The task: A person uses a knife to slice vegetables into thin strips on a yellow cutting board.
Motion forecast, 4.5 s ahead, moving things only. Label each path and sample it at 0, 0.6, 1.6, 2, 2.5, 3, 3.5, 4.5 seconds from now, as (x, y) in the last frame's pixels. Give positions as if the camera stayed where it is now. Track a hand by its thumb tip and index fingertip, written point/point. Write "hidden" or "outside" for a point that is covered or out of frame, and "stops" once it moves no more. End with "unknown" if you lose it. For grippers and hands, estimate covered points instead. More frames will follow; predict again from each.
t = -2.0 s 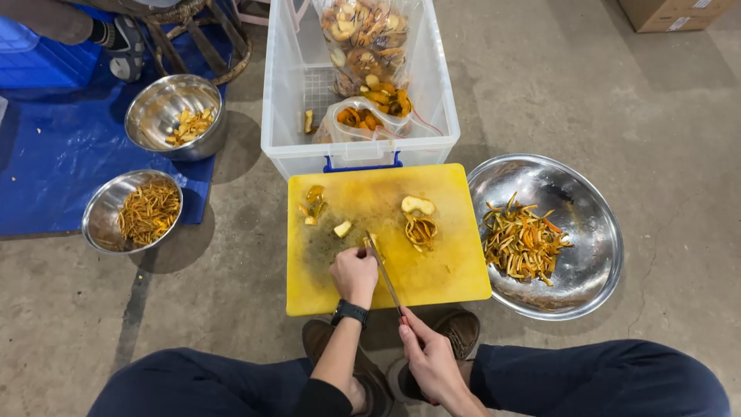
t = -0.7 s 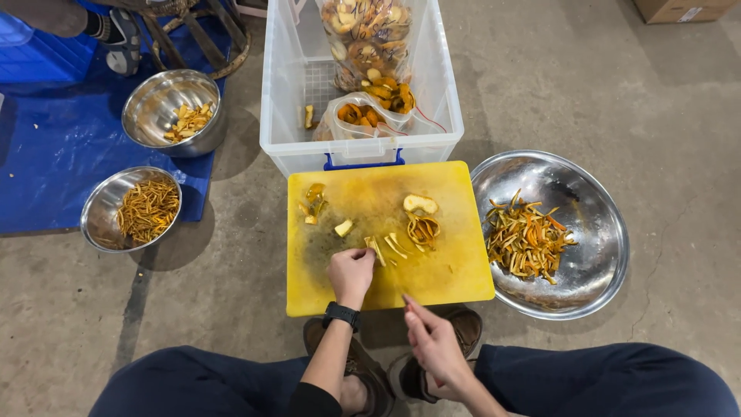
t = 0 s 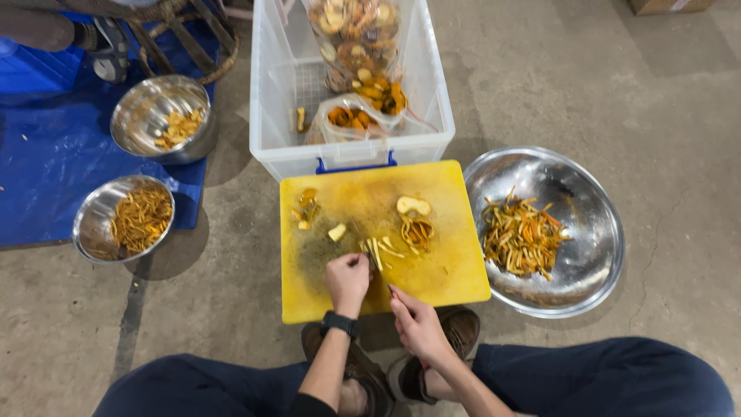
knife with red handle: (390, 288) (395, 303) (394, 295) (402, 294) (399, 302) (391, 294) (410, 300) (438, 290)
wide peanut-shaped peel piece: (413, 206) (413, 206) (413, 206) (413, 206) (413, 206) (413, 206) (413, 206) (381, 243)
small pile of sliced peel strips: (417, 233) (417, 233) (417, 233) (417, 233) (417, 233) (417, 233) (412, 235) (435, 226)
left hand: (363, 254)/(372, 266) (365, 256)/(367, 263) (366, 254)/(371, 261) (366, 253)/(368, 258) (363, 260)/(366, 259) (366, 262)/(371, 270) (361, 216)/(369, 212) (373, 244)/(376, 246)
right hand: (394, 298)/(387, 284) (402, 318)/(396, 300) (400, 311)/(395, 296) (411, 305)/(403, 292) (405, 318)/(396, 301) (396, 306)/(390, 290) (416, 311)/(410, 294) (444, 300)/(436, 288)

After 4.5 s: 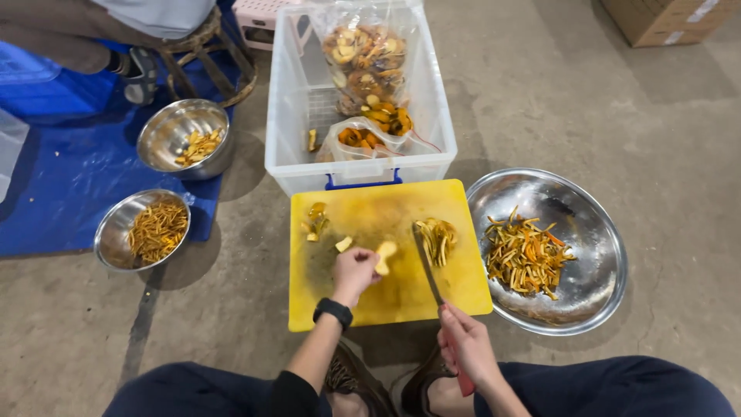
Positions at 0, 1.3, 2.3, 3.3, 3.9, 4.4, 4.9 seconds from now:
knife with red handle: (439, 301) (419, 307) (408, 297) (407, 295) (408, 299) (413, 287) (406, 301)
right hand: (444, 311)/(438, 300) (426, 328)/(425, 313) (412, 317)/(412, 301) (414, 308)/(407, 295) (415, 316)/(408, 301) (419, 296)/(411, 289) (414, 319)/(410, 303)

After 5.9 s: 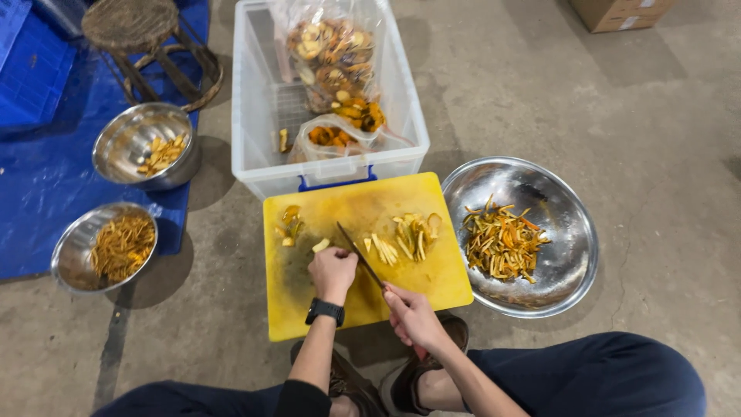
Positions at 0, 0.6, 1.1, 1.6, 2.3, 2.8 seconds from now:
knife with red handle: (381, 285) (375, 299) (512, 270) (396, 297) (392, 291) (394, 279)
small rectangular peel piece: (321, 246) (321, 246) (380, 232) (373, 246) stops
small pile of sliced peel strips: (412, 236) (412, 236) (525, 239) hidden hidden hidden
left hand: (352, 255)/(354, 265) (310, 247)/(305, 249) (378, 233)/(379, 235) (369, 251)/(373, 262) stops
right hand: (388, 293)/(382, 281) (382, 307)/(379, 292) (516, 276)/(505, 281) (401, 312)/(397, 299) (400, 304)/(393, 290) (405, 284)/(397, 274)

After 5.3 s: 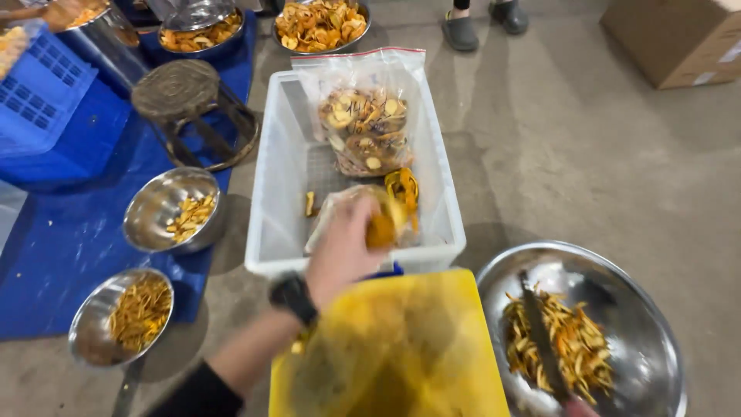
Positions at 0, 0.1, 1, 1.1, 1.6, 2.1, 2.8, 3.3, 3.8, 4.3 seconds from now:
knife with red handle: hidden (522, 356) (480, 317) (486, 313) (455, 328) (400, 320) (387, 326) (395, 327) (427, 323) (420, 317)
bunch of curled orange peels: (383, 220) (395, 267) (382, 239) (396, 232) (412, 229) stops
long curved peel strip: hidden hidden (414, 298) (414, 298) (403, 294) (354, 266) (353, 273) (343, 252) (362, 260) (376, 264)
left hand: (390, 249)/(376, 214) (405, 301)/(386, 261) (391, 256)/(364, 227) (402, 250)/(383, 217) (395, 300)/(393, 309) (347, 275)/(342, 276) (339, 280)/(341, 287) (343, 249)/(342, 243) (361, 251)/(360, 255) (365, 258)/(360, 264)

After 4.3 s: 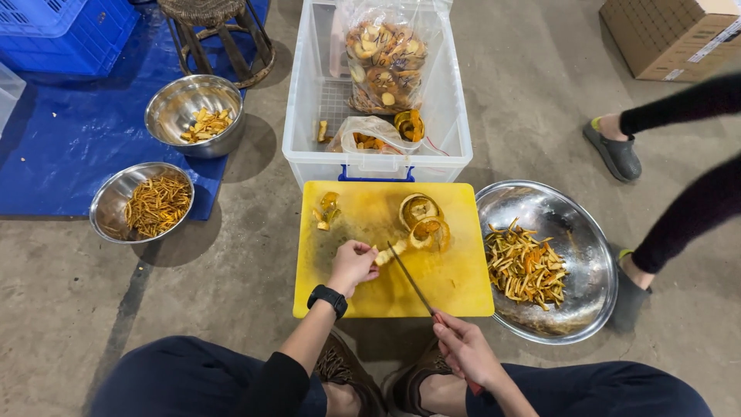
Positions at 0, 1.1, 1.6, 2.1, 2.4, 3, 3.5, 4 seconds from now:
knife with red handle: (430, 308) (468, 299) (448, 315) (435, 321) (423, 326) (412, 333) (457, 326) (400, 322)
long curved peel strip: (387, 254) (379, 251) (373, 254) (366, 254) (368, 257) (376, 258) (409, 251) (371, 258)
left hand: (376, 247)/(371, 252) (381, 252)/(381, 249) (379, 255)/(373, 245) (367, 260)/(358, 247) (366, 248)/(362, 250) (378, 259)/(375, 265) (416, 250)/(409, 253) (373, 257)/(369, 263)
right hand: (437, 326)/(428, 310) (474, 314)/(462, 307) (459, 335)/(449, 318) (446, 340)/(438, 321) (429, 342)/(422, 343) (417, 352)/(409, 336) (463, 337)/(452, 329) (401, 342)/(400, 321)

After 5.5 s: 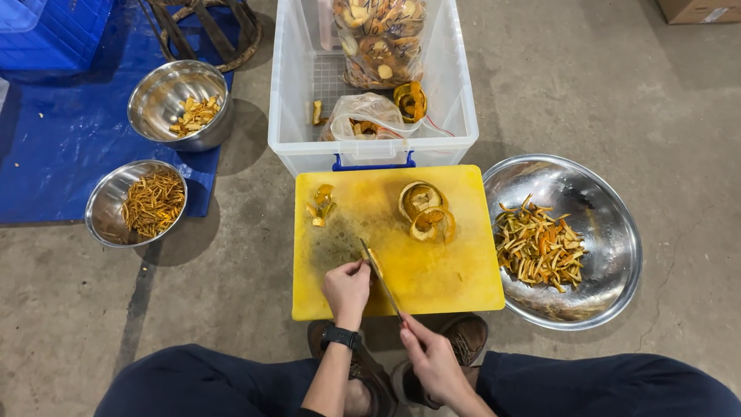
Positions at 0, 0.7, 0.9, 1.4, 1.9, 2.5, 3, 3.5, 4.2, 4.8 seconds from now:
knife with red handle: (397, 308) (397, 318) (397, 317) (401, 318) (399, 319) (397, 303) (401, 311) (399, 314) (394, 304) (461, 299)
left hand: (366, 262)/(371, 269) (363, 265)/(372, 280) (365, 266)/(370, 273) (367, 265)/(367, 267) (365, 265)/(370, 271) (368, 267)/(373, 273) (372, 268)/(371, 266) (370, 267)/(374, 278) (371, 269)/(374, 275) (386, 228)/(386, 225)
right hand: (403, 331)/(403, 312) (406, 340)/(401, 322) (407, 340)/(401, 321) (410, 340)/(405, 320) (410, 343)/(403, 324) (404, 316)/(398, 302) (408, 330)/(400, 313) (407, 333)/(402, 315) (400, 316)/(390, 304) (467, 316)/(454, 299)

